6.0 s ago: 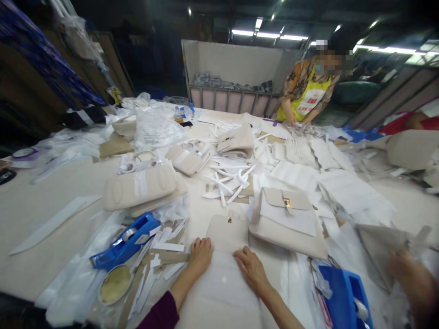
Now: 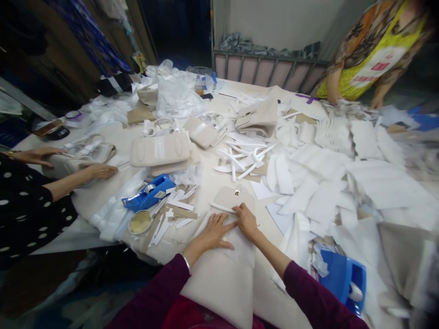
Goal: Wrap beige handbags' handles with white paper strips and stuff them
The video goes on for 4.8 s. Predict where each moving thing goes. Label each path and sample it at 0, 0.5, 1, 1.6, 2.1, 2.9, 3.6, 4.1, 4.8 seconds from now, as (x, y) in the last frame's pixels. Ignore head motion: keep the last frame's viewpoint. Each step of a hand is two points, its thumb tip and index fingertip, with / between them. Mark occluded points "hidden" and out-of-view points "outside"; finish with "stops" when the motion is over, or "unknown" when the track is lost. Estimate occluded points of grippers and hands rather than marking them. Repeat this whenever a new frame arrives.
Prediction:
beige handbag with gold clasp: (224, 260) (222, 261) (222, 258) (221, 246) (226, 214) (219, 256) (221, 252) (217, 260) (219, 268)
left hand: (235, 252)/(237, 223) (231, 243)/(228, 220) (215, 223)/(225, 214) (219, 224)/(222, 218) (220, 221)/(221, 214) (222, 233)/(227, 219) (220, 251)/(229, 224) (220, 251)/(229, 225) (211, 253)/(212, 233)
right hand: (238, 214)/(233, 210) (231, 220)/(231, 221) (228, 222)/(228, 218) (230, 226)/(227, 223) (215, 208)/(215, 208) (228, 221)/(232, 220) (240, 196)/(243, 191) (226, 204)/(227, 201) (229, 247)/(225, 245)

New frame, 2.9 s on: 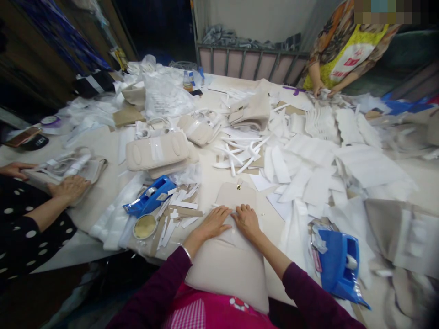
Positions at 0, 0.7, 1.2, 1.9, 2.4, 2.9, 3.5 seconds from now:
beige handbag with gold clasp: (230, 249) (230, 245) (228, 253) (231, 259) (229, 261) (234, 269) (233, 268)
left hand: (230, 227)/(233, 213) (231, 244)/(235, 218) (230, 243)/(235, 218) (221, 247)/(220, 228) (228, 254)/(232, 250) (226, 263)/(234, 261) (225, 260)/(231, 262)
right hand: (233, 214)/(237, 213) (241, 190)/(244, 184) (231, 198)/(231, 195) (238, 239)/(234, 237) (233, 237)/(233, 235) (232, 244)/(238, 241) (230, 248)/(236, 243)

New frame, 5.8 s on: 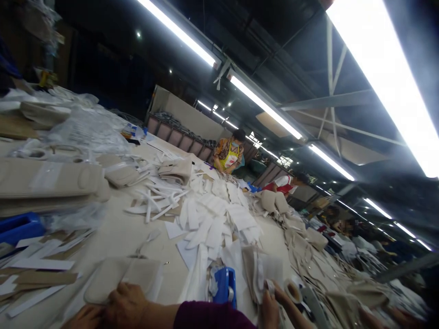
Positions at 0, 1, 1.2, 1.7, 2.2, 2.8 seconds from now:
beige handbag with gold clasp: (123, 288) outside outside outside outside outside
right hand: (102, 321)/(114, 316) (118, 302)/(116, 310) (119, 299)/(122, 299) (119, 296)/(125, 293) (120, 301)/(123, 301) (125, 301)/(125, 305)

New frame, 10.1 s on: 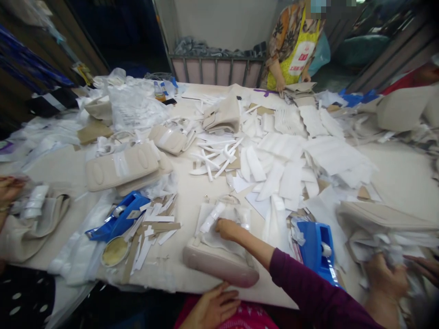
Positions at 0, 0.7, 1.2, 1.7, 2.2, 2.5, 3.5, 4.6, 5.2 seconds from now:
beige handbag with gold clasp: (221, 245) (222, 245) (222, 248) (222, 246) (224, 244) (224, 242) (226, 236) (231, 247) (225, 267)
left hand: (223, 284)/(233, 284) (188, 269)/(183, 271) (190, 234)/(192, 236) (207, 209)/(202, 211) (207, 206)/(205, 210) (206, 208)/(205, 207) (201, 225)/(201, 220) (204, 257)/(198, 233) (202, 268)/(199, 240)
right hand: (224, 232)/(218, 232) (264, 249)/(263, 238) (256, 243)/(254, 237) (249, 213)/(250, 219) (250, 215)/(252, 220) (250, 217)/(252, 216) (252, 224)/(250, 217) (253, 263)/(260, 247) (253, 272)/(262, 254)

